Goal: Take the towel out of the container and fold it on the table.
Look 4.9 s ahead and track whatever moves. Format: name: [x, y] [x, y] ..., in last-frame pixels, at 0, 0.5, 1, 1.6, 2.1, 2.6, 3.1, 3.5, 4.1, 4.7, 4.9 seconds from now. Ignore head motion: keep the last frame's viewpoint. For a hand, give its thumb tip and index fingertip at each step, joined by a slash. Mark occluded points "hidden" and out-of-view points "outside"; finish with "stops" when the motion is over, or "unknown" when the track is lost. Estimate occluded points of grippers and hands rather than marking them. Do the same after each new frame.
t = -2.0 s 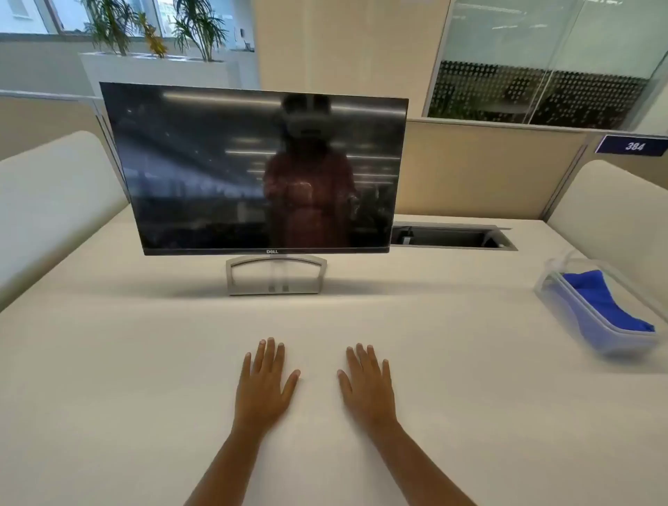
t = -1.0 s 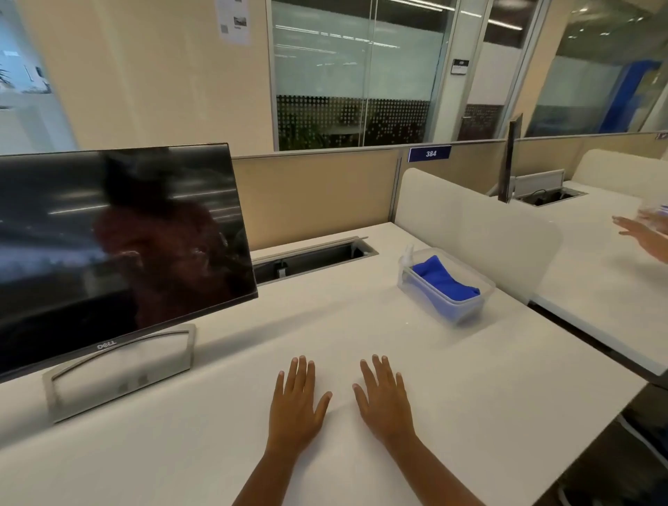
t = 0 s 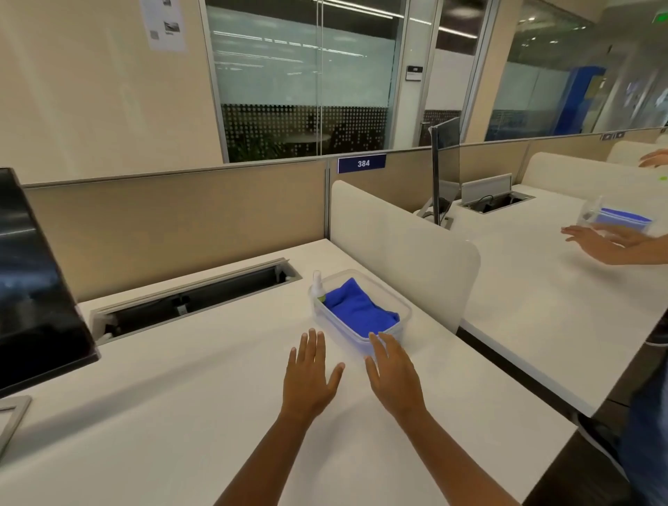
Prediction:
blue towel: [358, 310] [358, 310] [358, 310] [358, 310] [352, 312] [351, 313] [362, 288] [332, 304] [252, 358] [235, 406] [237, 404]
left hand: [339, 359]/[316, 328] [358, 324]/[330, 306] [353, 331]/[331, 309] [341, 323]/[327, 303] [338, 313]/[317, 294] [336, 316]/[316, 294] [336, 312]/[318, 297] [299, 273]/[312, 283] [234, 320]/[246, 321] [223, 382]/[217, 374] [230, 390]/[219, 369]
right hand: [366, 369]/[373, 352] [398, 314]/[411, 298] [391, 322]/[405, 309] [357, 310]/[365, 285] [332, 340]/[344, 308] [348, 328]/[346, 308] [372, 274]/[359, 266] [333, 298]/[324, 273] [264, 329]/[288, 301] [254, 371]/[264, 354] [257, 368]/[264, 350]

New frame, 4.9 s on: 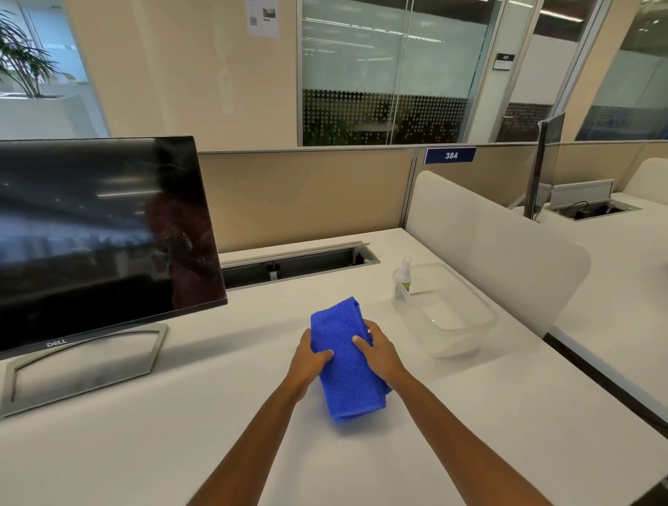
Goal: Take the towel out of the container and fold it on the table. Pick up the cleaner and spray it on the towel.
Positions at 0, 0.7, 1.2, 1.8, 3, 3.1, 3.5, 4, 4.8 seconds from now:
blue towel: [349, 359] [363, 355] [374, 355] [379, 352] stops
small white spray bottle with green label: [404, 279] [404, 279] [404, 279] [404, 279] [404, 283] [396, 294] [394, 322] [391, 322] [398, 324]
small clear bottle cap: hidden hidden hidden [404, 263] [397, 249] [387, 260] [368, 290] [369, 294] [371, 296]
left hand: [331, 349]/[319, 329] [376, 366]/[347, 334] [377, 335]/[355, 313] [419, 307]/[401, 286] [383, 276]/[389, 274] [375, 273]/[387, 271] [365, 286]/[385, 289] [367, 289]/[385, 296] [373, 292]/[381, 295]
right hand: [355, 334]/[359, 320] [365, 355]/[368, 330] [377, 321]/[375, 306] [410, 283]/[414, 275] [398, 280]/[395, 278] [389, 289]/[384, 292] [382, 307]/[376, 323] [376, 331]/[381, 332] [389, 335]/[397, 328]

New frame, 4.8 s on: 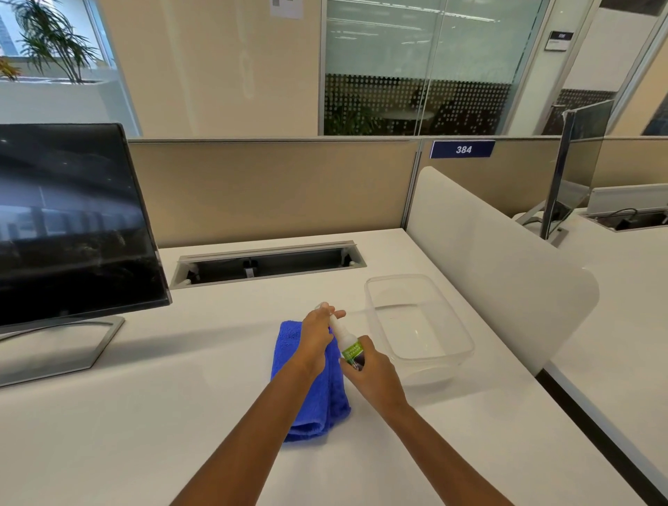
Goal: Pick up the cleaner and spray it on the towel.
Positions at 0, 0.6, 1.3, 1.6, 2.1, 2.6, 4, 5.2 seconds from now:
blue towel: [316, 388] [316, 388] [316, 388] [316, 388] [316, 388] [316, 388] [291, 338] [284, 334]
small white spray bottle with green label: [349, 345] [384, 340] [382, 354] [373, 359] [339, 367] [346, 368] [343, 335] [368, 355]
left hand: [325, 306]/[337, 309] [357, 336]/[355, 334] [361, 342]/[357, 328] [349, 311]/[363, 320] [321, 309]/[340, 318] [278, 329]/[273, 326] [270, 301]/[271, 308] [258, 301]/[261, 304]
right hand: [339, 356]/[352, 349] [363, 345]/[374, 341] [359, 350]/[365, 357] [356, 357]/[355, 366] [327, 348]/[314, 352] [322, 356]/[326, 318] [327, 325]/[334, 296] [349, 347]/[362, 326]

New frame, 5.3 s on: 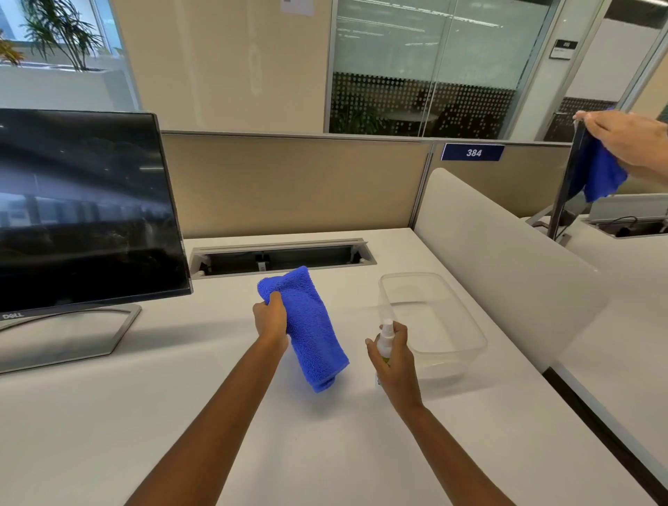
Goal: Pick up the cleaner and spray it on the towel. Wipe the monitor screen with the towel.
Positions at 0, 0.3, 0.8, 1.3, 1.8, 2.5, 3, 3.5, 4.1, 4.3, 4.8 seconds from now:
blue towel: [310, 327] [305, 332] [297, 343] [262, 376] [214, 398] [105, 407] outside outside outside outside outside
small white spray bottle with green label: [385, 351] [383, 355] [391, 364] [392, 368] [393, 371] [393, 371] [393, 371] hidden hidden hidden hidden
left hand: [275, 294]/[279, 298] [271, 297]/[277, 301] [267, 302]/[272, 307] [241, 310]/[251, 320] [204, 313]/[221, 327] [112, 324]/[107, 313] outside outside outside outside outside
right hand: [368, 341]/[380, 329] [365, 348]/[378, 343] [368, 370]/[395, 341] [347, 335]/[354, 315] [249, 330]/[243, 332] [159, 329]/[169, 313] outside outside outside outside outside

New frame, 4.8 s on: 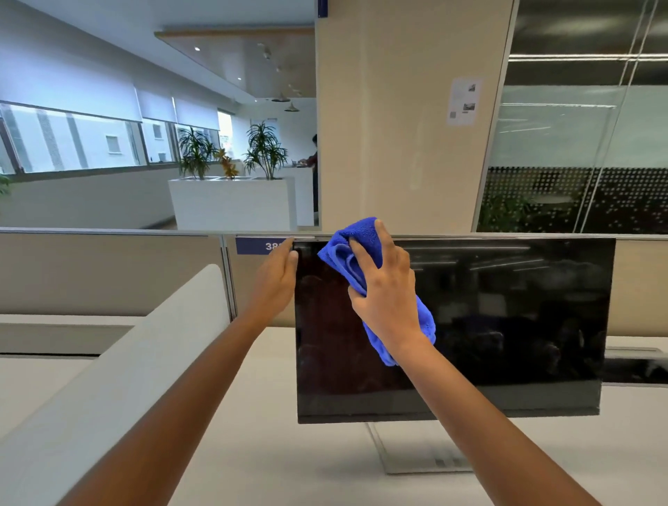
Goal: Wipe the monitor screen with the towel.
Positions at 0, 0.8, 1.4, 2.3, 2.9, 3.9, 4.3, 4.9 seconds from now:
blue towel: [371, 287] [350, 311] [348, 283] [355, 285] [359, 407] [350, 354] [361, 424] [369, 305]
left hand: [293, 251]/[297, 238] [291, 243]/[303, 233] [284, 242]/[298, 234] [255, 232]/[300, 232] [257, 241]/[295, 232] [260, 260]/[295, 253] [264, 265]/[297, 259] [269, 263]/[301, 258]
right hand: [353, 283]/[353, 235] [314, 302]/[309, 273] [310, 265]/[306, 236] [319, 269]/[314, 241] [322, 415]/[299, 392] [314, 352]/[296, 328] [330, 446]/[303, 415] [341, 278]/[351, 245]

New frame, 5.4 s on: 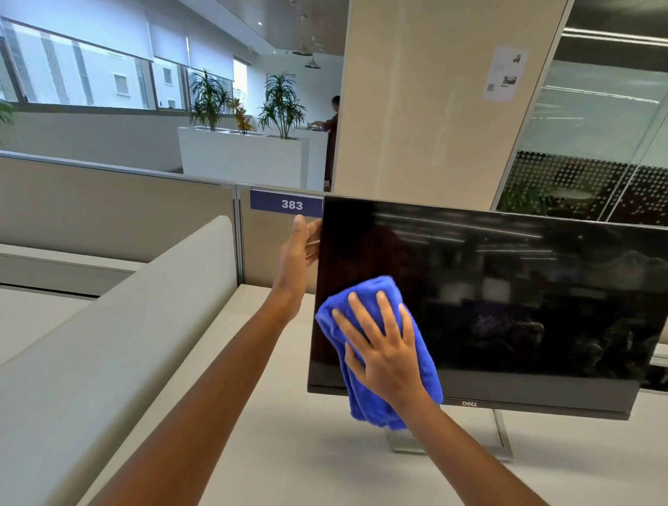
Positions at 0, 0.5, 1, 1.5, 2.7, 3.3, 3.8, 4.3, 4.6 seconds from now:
blue towel: [378, 353] [397, 348] [379, 272] [384, 397] [430, 379] [486, 273] [457, 370] [486, 365] [529, 260]
left hand: [300, 219]/[329, 215] [297, 216]/[330, 216] [283, 217]/[331, 218] [289, 218]/[324, 217] [388, 206]/[381, 194] [429, 207]/[417, 198] [427, 212]/[415, 197] [449, 210]/[430, 199] [469, 210]/[451, 206]
right hand: [347, 334]/[339, 304] [363, 337]/[336, 332] [345, 253]/[348, 211] [355, 407]/[326, 384] [401, 385]/[378, 351] [457, 263]/[438, 232] [426, 372]/[407, 337] [459, 365]/[431, 344] [500, 248]/[484, 217]

